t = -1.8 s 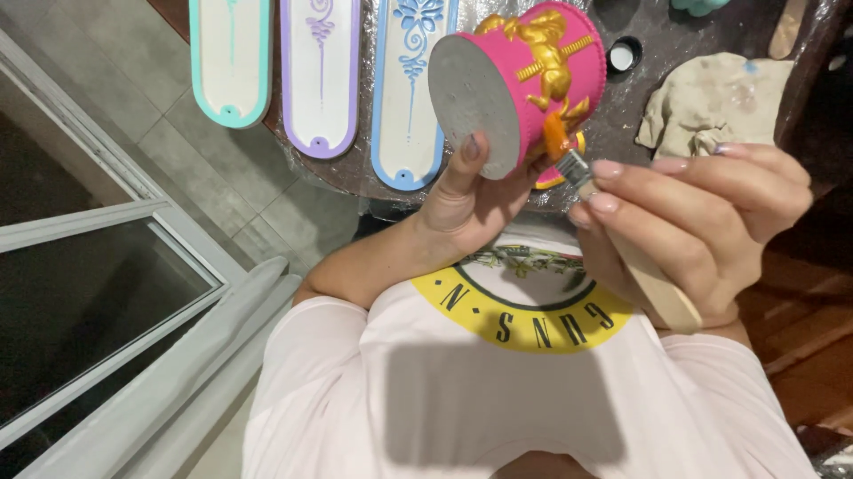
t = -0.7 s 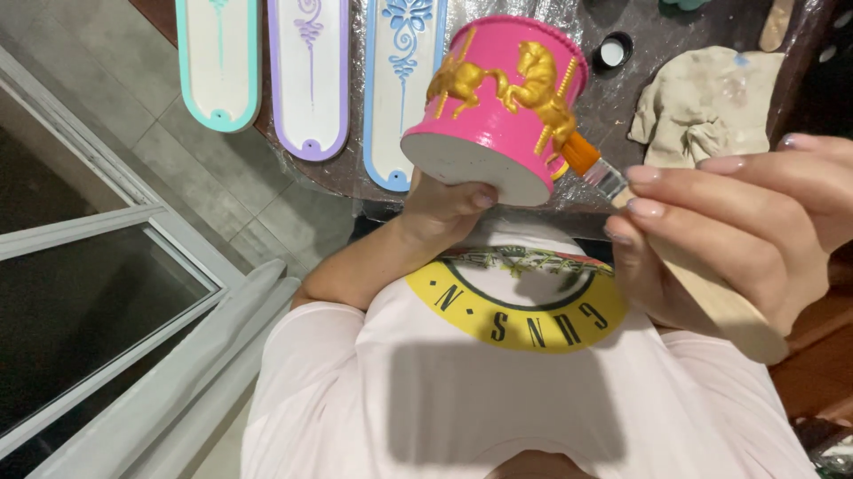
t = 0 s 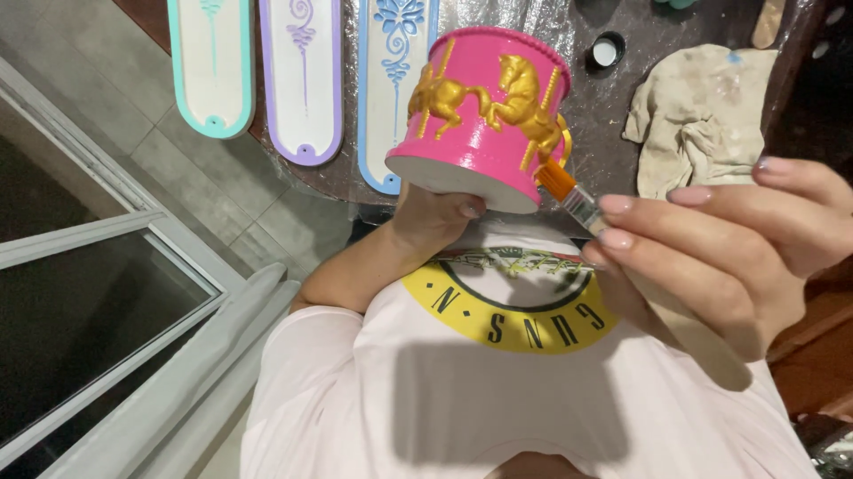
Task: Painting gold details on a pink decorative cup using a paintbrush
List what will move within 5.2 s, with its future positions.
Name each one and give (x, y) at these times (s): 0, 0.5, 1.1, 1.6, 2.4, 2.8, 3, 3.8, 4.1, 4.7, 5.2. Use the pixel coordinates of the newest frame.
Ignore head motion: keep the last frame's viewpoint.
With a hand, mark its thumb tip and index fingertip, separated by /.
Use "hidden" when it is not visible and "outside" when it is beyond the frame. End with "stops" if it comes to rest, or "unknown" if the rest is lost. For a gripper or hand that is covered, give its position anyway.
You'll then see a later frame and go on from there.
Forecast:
pink cup with gold carousel horses: (481, 118) (478, 115) (476, 113) (475, 107) (487, 84) (489, 91) (488, 89) (495, 96) (493, 89) stops
flat paintbrush with wooden handle: (641, 274) (622, 278) (624, 283) (636, 270) (634, 249) (587, 231) (605, 223) (572, 225) (559, 261) (531, 243) (526, 244)
left hand: (475, 209)/(457, 134) (477, 206)/(471, 127) (473, 203)/(473, 129) (455, 179)/(477, 116) (426, 132)/(508, 93) (433, 137)/(514, 92) (431, 139)/(511, 96) (432, 136)/(518, 101) (426, 132)/(529, 107) (427, 130)/(538, 117) (426, 132)/(539, 120)
right hand: (606, 250)/(613, 234) (601, 257)/(586, 238) (633, 289)/(599, 246) (638, 282)/(621, 246) (590, 239)/(613, 216) (552, 221)/(562, 204) (561, 210)/(576, 197) (540, 215)/(546, 199) (541, 254)/(540, 236) (535, 256)/(519, 234) (534, 255)/(515, 235)

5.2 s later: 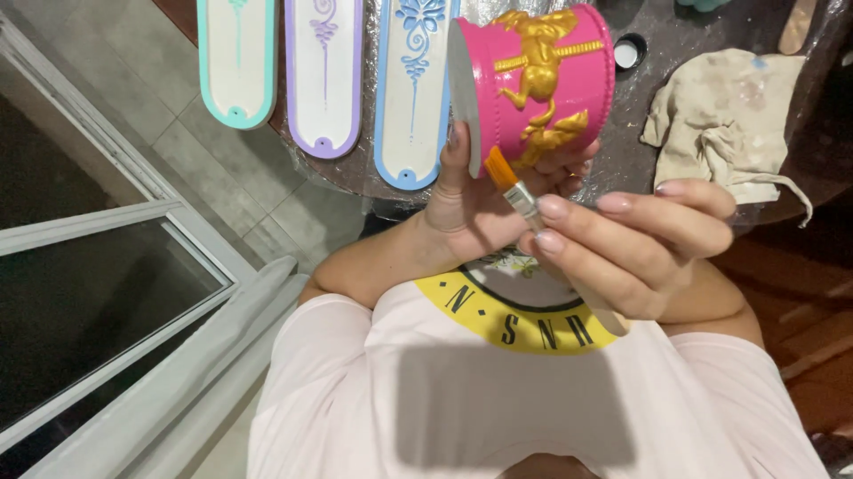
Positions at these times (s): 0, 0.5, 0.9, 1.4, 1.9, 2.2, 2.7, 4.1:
pink cup with gold carousel horses: (532, 87) (531, 88) (526, 84) (526, 83) (514, 83) (515, 84) (512, 83) (501, 74)
flat paintbrush with wooden handle: (554, 242) (553, 234) (608, 233) (526, 246) (555, 247) (561, 248) (544, 251) (601, 213)
left hand: (455, 126)/(569, 119) (459, 131)/(568, 120) (461, 130)/(550, 96) (460, 123)/(572, 118) (457, 131)/(562, 114) (457, 131)/(561, 111) (457, 139)/(540, 95) (441, 131)/(547, 94)
right hand: (562, 253)/(543, 233) (560, 246)/(543, 233) (581, 247)/(595, 241) (532, 260)/(511, 243) (558, 255)/(546, 241) (557, 251)/(548, 238) (555, 262)/(540, 246) (585, 226)/(590, 216)

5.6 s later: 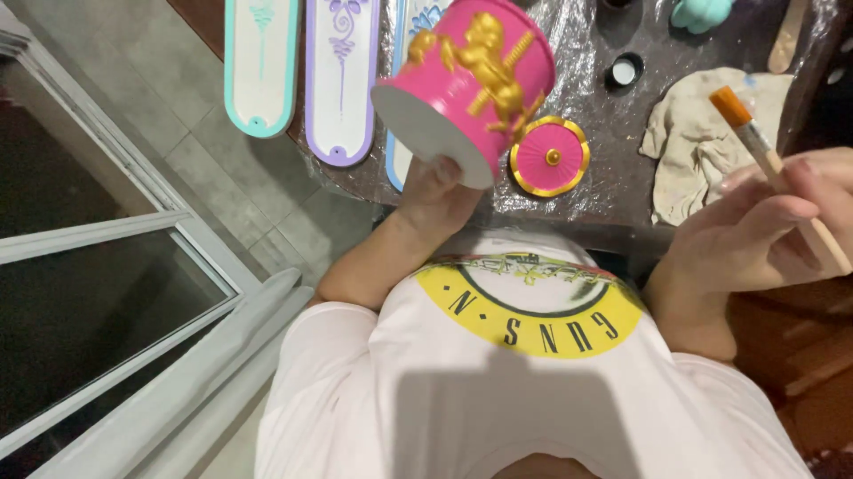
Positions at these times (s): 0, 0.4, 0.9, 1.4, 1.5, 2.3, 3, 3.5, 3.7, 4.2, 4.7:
pink cup with gold carousel horses: (465, 90) (563, 159) (598, 182) (605, 157) (616, 151) (553, 82) (584, 116) (559, 107) (565, 104) (564, 101) (560, 94)
flat paintbrush with wooden handle: (781, 180) (720, 169) (606, 133) (539, 96) (538, 96) (741, 115) (691, 106) outside outside outside outside
left hand: (461, 174)/(466, 96) (511, 167)/(511, 164) (537, 209)/(546, 191) (599, 218)/(603, 197) (615, 236)/(616, 196) (431, 161)/(517, 71) (499, 246)/(546, 124) (493, 276)/(541, 130) (500, 271)/(549, 117) (500, 258)/(553, 113) (497, 241)/(548, 106)
right hand: (809, 209)/(791, 176) (731, 195)/(708, 158) (641, 138)/(569, 110) (661, 161)/(583, 120) (668, 167)/(587, 123) (591, 228)/(731, 108) (556, 232)/(713, 78) outside/(776, 5) outside outside outside

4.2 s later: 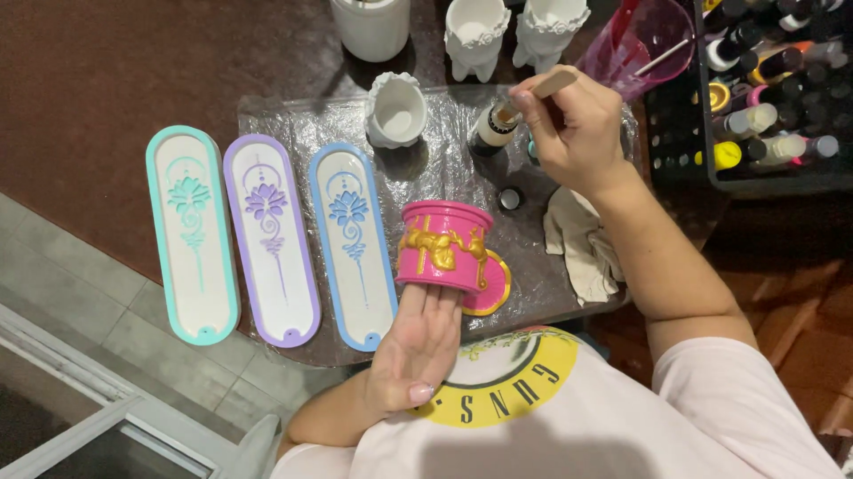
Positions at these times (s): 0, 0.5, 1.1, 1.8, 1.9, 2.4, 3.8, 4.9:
pink cup with gold carousel horses: (444, 246) (440, 241) (446, 241) (445, 250) (446, 246) (455, 257) stops
flat paintbrush with wooden handle: (536, 93) (548, 82) (600, 75) (590, 321) (573, 321) (575, 337) (572, 349) (555, 346)
left hand: (433, 390)/(441, 252) (426, 375)/(438, 246) (431, 373)/(441, 245) (425, 378)/(444, 261) (423, 379)/(444, 261) (425, 396)/(449, 271) (398, 395)/(441, 263) (417, 410)/(445, 278)
right hand: (523, 92)/(521, 96) (534, 81)/(525, 84) (584, 65)/(572, 66) (580, 331)/(571, 303) (562, 332)/(555, 308) (556, 342)/(546, 321) (550, 348)/(543, 326) (539, 354)/(533, 329)

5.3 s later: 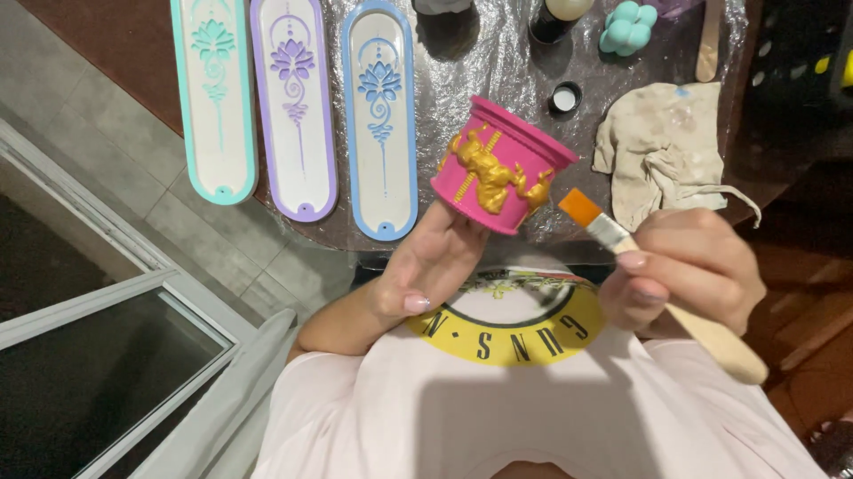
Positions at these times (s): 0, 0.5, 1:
flat paintbrush with wooden handle: (661, 286) (634, 273) (633, 280)
right hand: (641, 275)/(631, 252) (600, 280)/(596, 251) (614, 277)/(606, 252)

